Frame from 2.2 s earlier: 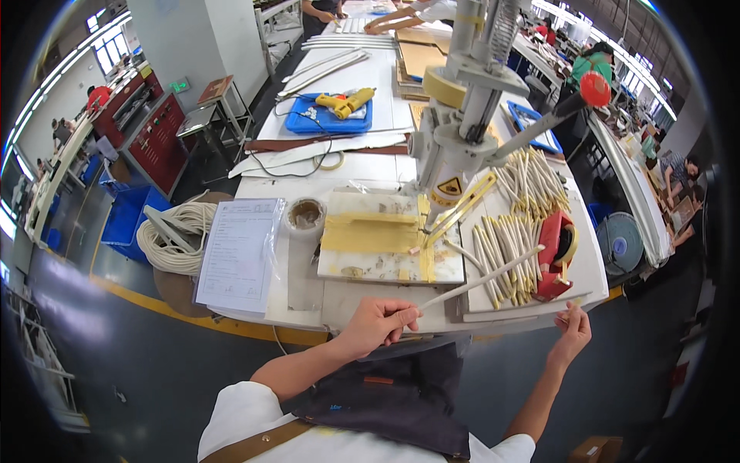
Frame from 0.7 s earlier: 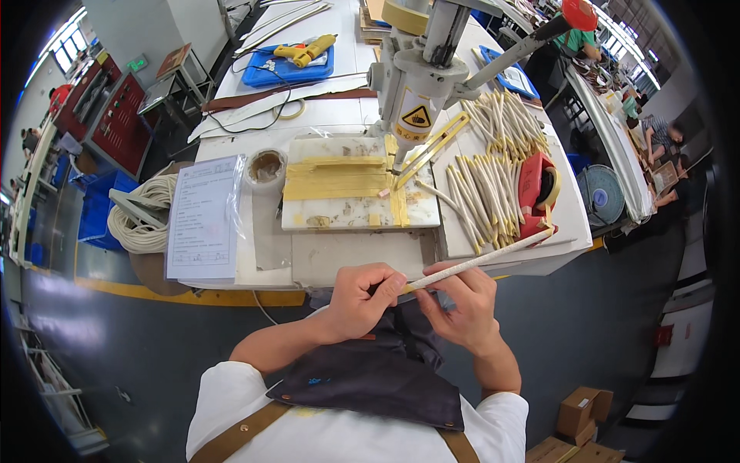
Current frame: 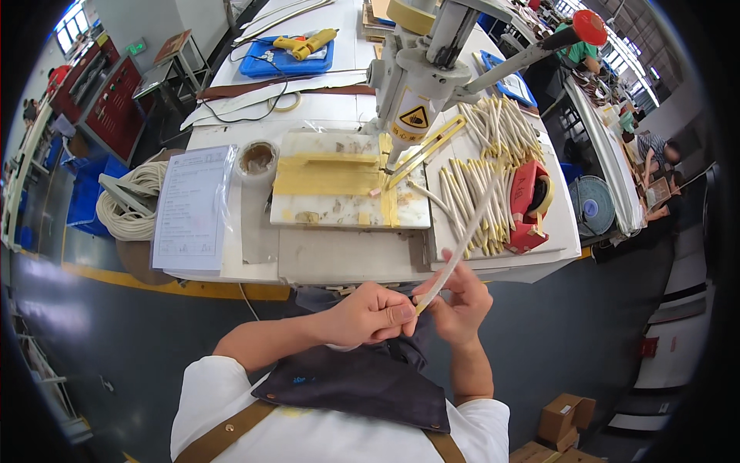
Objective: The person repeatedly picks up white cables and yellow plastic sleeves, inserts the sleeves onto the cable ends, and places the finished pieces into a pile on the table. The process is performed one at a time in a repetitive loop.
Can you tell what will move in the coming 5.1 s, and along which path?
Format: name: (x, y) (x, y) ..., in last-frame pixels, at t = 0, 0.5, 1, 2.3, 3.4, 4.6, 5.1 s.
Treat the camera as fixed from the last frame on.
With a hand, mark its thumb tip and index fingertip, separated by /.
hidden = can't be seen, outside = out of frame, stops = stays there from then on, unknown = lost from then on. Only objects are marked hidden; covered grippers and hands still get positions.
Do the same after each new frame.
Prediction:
long white cable: (445, 274) (450, 294) (444, 287) (420, 275) (393, 235) (370, 191) (375, 191)
yellow tape strip: (421, 306) (421, 299) (412, 290) hidden (360, 252) (374, 190) (382, 188)
left hand: (413, 310)/(406, 335) (403, 304)/(402, 287) (402, 307)/(406, 287) (391, 286)/(392, 308) (357, 260)/(357, 249) (343, 214)/(344, 206) (340, 219)/(357, 198)
right hand: (419, 292)/(437, 257) (426, 304)/(424, 282) (412, 295)/(417, 287) (420, 281)/(397, 281) (400, 225)/(389, 230) (399, 163)/(408, 162) (401, 166)/(408, 165)

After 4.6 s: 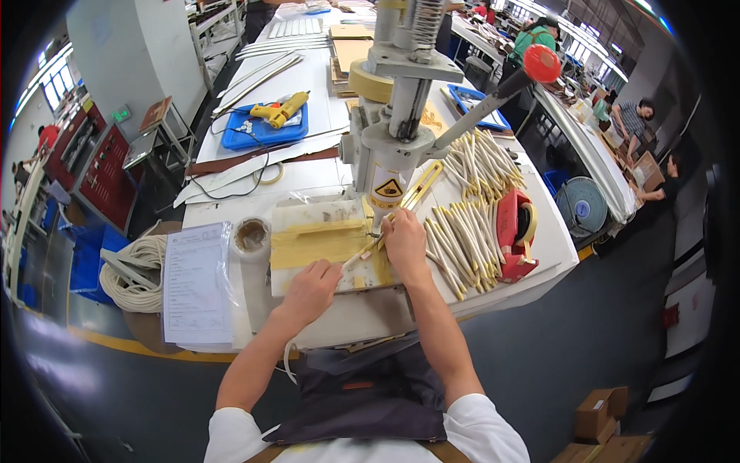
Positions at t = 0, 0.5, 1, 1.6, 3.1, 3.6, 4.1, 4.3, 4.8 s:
long white cable: (362, 252) (366, 252) (370, 250) (374, 246) (326, 252) (310, 243) (369, 309) (378, 336) (379, 325)
short white cable with yellow ends: hidden hidden hidden hidden hidden (407, 224) (430, 290) (424, 291) (480, 248)
yellow tape strip: (365, 251) (373, 248) (377, 244) (380, 242) hidden hidden hidden hidden hidden
left hand: (339, 279)/(339, 271) (337, 283)/(351, 262) (339, 279)/(353, 258) (339, 275)/(355, 256) (329, 260)/(328, 244) (314, 253)/(313, 238) (369, 322)/(377, 316) (400, 353)/(399, 341) (382, 338)/(389, 329)
right hand: (385, 221)/(394, 218) (388, 223)/(394, 221) (393, 220)/(395, 214) (553, 30)/(515, 29) (391, 242)/(381, 235) (403, 254)/(404, 250) (440, 238)/(439, 234) (434, 241)/(433, 237) (477, 204)/(480, 197)

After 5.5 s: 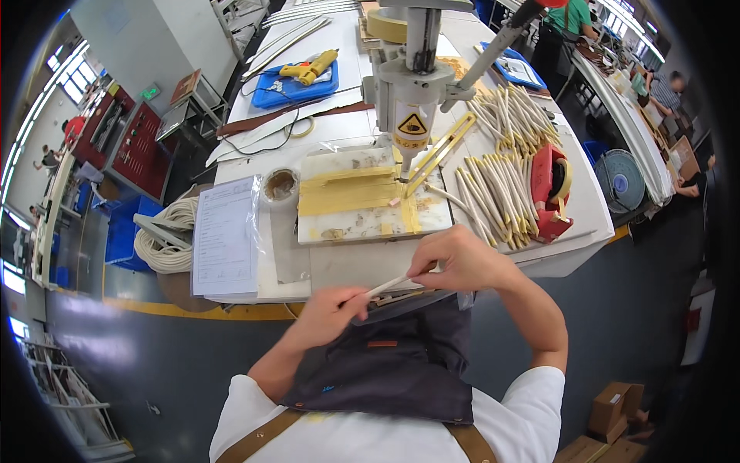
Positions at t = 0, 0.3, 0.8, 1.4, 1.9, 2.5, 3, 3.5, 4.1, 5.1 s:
long white cable: (387, 286) (334, 246) (337, 221) (340, 220) (317, 222) (439, 259) (449, 245) (479, 260) (483, 277) (485, 275)
yellow tape strip: hidden hidden hidden hidden hidden hidden (557, 223) (430, 300) (435, 303) (443, 314)
left hand: (364, 297)/(371, 296) (274, 268)/(273, 262) (290, 235)/(288, 230) (294, 231)/(293, 223) (274, 246)/(275, 246) (392, 313)/(400, 323) (404, 285)/(413, 296) (423, 299)/(433, 298) (427, 306)/(431, 306) (434, 318)/(439, 338)
right hand: (420, 281)/(415, 272) (403, 234)/(400, 228) (393, 219)/(394, 212) (394, 218)/(394, 215) (501, 207)/(507, 188) (572, 207)/(562, 210) (558, 237)/(550, 242) (437, 306)/(446, 309) (434, 307)/(445, 307) (448, 301)/(442, 295)

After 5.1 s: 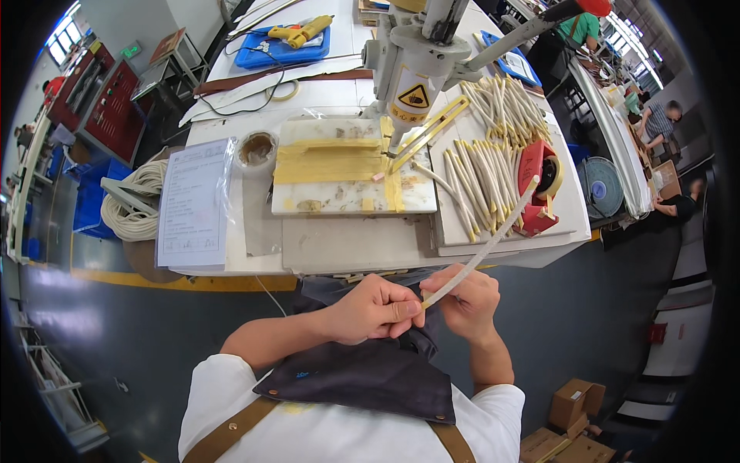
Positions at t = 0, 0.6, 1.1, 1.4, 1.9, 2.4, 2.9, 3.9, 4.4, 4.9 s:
long white cable: (472, 264) (466, 287) (470, 277) (458, 262) (461, 250) (407, 214) (388, 194) (382, 174) (382, 174) (390, 165)
yellow tape strip: (425, 301) (423, 292) (415, 304) (417, 283) (407, 286) (387, 228) (380, 202) (391, 169) (392, 168) (397, 161)
left hand: (417, 305)/(420, 325) (398, 294)/(410, 278) (405, 301)/(406, 319) (409, 295)/(407, 294) (396, 282)/(402, 300) (338, 257)/(347, 260) (350, 226)/(348, 221) (347, 203)/(354, 189) (347, 201)/(358, 187) (350, 194)/(361, 184)
right hand: (430, 287)/(426, 281) (422, 304)/(422, 278) (413, 313)/(419, 298) (416, 284)/(423, 256) (415, 288)/(403, 282) (438, 194)/(422, 188) (427, 158)/(431, 143) (414, 150)/(418, 149) (413, 152)/(420, 149) (499, 103)/(499, 86)

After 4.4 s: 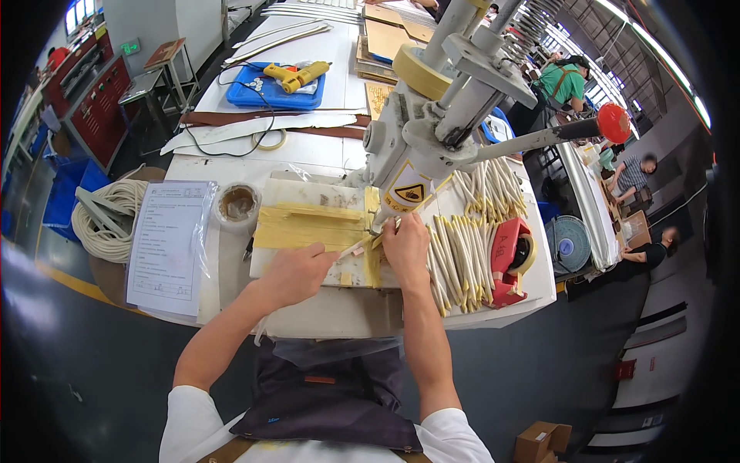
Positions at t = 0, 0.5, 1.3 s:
press lever with red knob: (541, 138) (541, 138) (520, 201)
right hand: (392, 222)/(399, 220) (486, 187)/(489, 168) (616, 251)/(581, 251)

